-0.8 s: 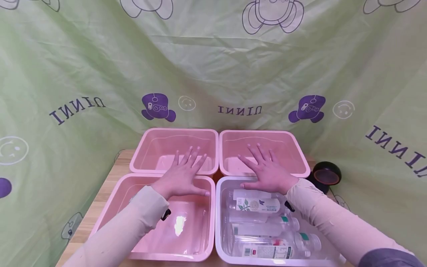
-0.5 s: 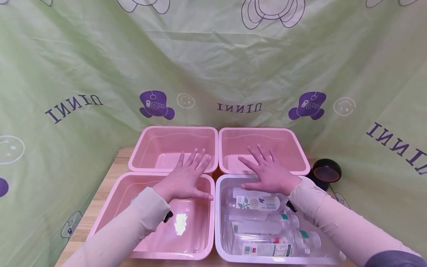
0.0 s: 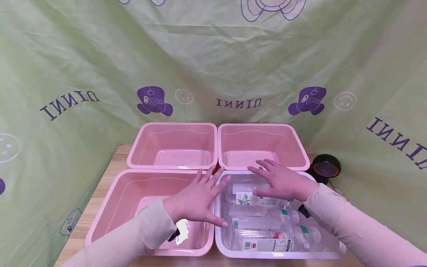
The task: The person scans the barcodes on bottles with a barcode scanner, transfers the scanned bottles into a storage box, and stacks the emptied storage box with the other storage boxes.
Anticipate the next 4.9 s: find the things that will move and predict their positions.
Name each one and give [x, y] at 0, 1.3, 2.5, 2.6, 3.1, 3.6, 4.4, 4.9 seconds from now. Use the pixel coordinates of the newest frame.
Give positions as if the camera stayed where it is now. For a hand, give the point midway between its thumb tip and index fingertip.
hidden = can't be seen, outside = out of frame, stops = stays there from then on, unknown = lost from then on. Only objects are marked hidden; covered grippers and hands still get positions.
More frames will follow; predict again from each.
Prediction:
clear bottle with green leaf label: [258, 196] [259, 197] [264, 177] [262, 177] [250, 176] [261, 174] [316, 155] [335, 154]
left hand: [228, 200] [231, 218] [229, 206] stops
right hand: [252, 182] [282, 193] [283, 160] [281, 161] [263, 164] [278, 158] [337, 143] unknown

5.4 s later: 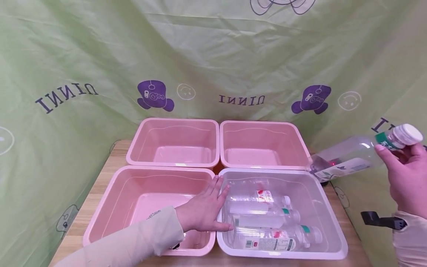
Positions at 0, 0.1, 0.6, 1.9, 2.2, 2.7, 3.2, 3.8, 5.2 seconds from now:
clear bottle with green leaf label: [360, 155] [361, 157] [359, 164] [379, 150] [344, 150] [308, 155] [293, 157] [256, 152] [256, 152]
right hand: [387, 142] [387, 143] [377, 151] [413, 141] [374, 140] [335, 142] [311, 148] [302, 158] [297, 236]

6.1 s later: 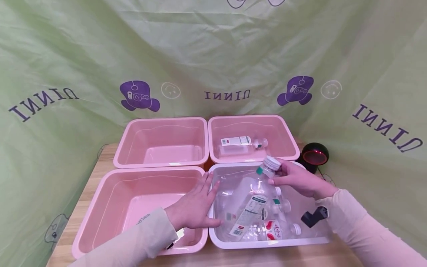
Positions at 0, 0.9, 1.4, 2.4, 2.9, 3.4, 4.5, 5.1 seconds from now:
clear bottle with dark purple label picture: [253, 200] [251, 207] [258, 203] [287, 149] [321, 129] [351, 133] [337, 150] [337, 145]
right hand: [268, 176] [265, 190] [263, 184] [308, 134] [350, 116] [378, 117] [354, 135] [355, 129]

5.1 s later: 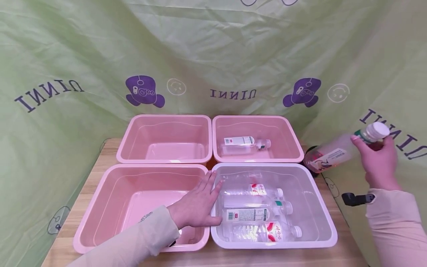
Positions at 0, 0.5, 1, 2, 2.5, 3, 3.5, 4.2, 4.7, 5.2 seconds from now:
clear bottle with dark purple label picture: [344, 151] [349, 132] [313, 143] [252, 156] stops
clear bottle with red label picture: [256, 212] [256, 212] [256, 212] [256, 212] [256, 212] [255, 209] [256, 208] [250, 203] [255, 197] [258, 198]
right hand: [363, 135] [381, 119] [335, 131] [279, 170] [273, 202] [273, 209] [277, 201] [267, 200] [259, 187] [261, 190]

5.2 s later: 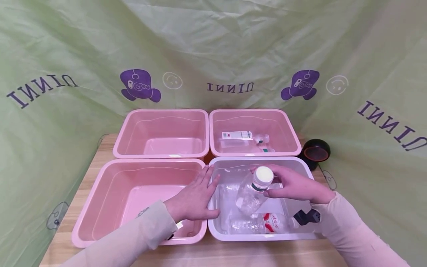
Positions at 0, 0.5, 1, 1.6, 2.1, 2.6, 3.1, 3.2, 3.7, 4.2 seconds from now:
clear bottle with red label picture: [254, 193] [255, 189] [263, 179] [263, 183] [262, 185] [272, 180] [292, 157] [296, 155] [308, 151] hidden
right hand: [258, 184] [264, 182] [278, 165] [276, 167] [274, 171] [286, 167] [312, 148] [317, 145] [333, 141] unknown

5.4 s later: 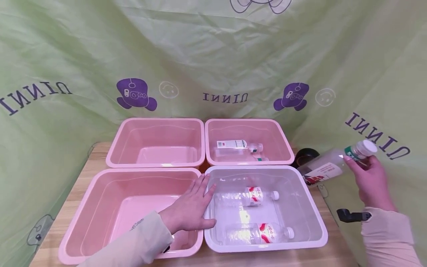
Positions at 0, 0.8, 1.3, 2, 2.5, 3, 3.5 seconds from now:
clear bottle with red label picture: [335, 162] [350, 150] [314, 146] [287, 147] [264, 152] [250, 147] [247, 151]
right hand: [351, 154] [378, 145] [344, 140] [313, 134] [293, 144] [284, 145] [283, 148]

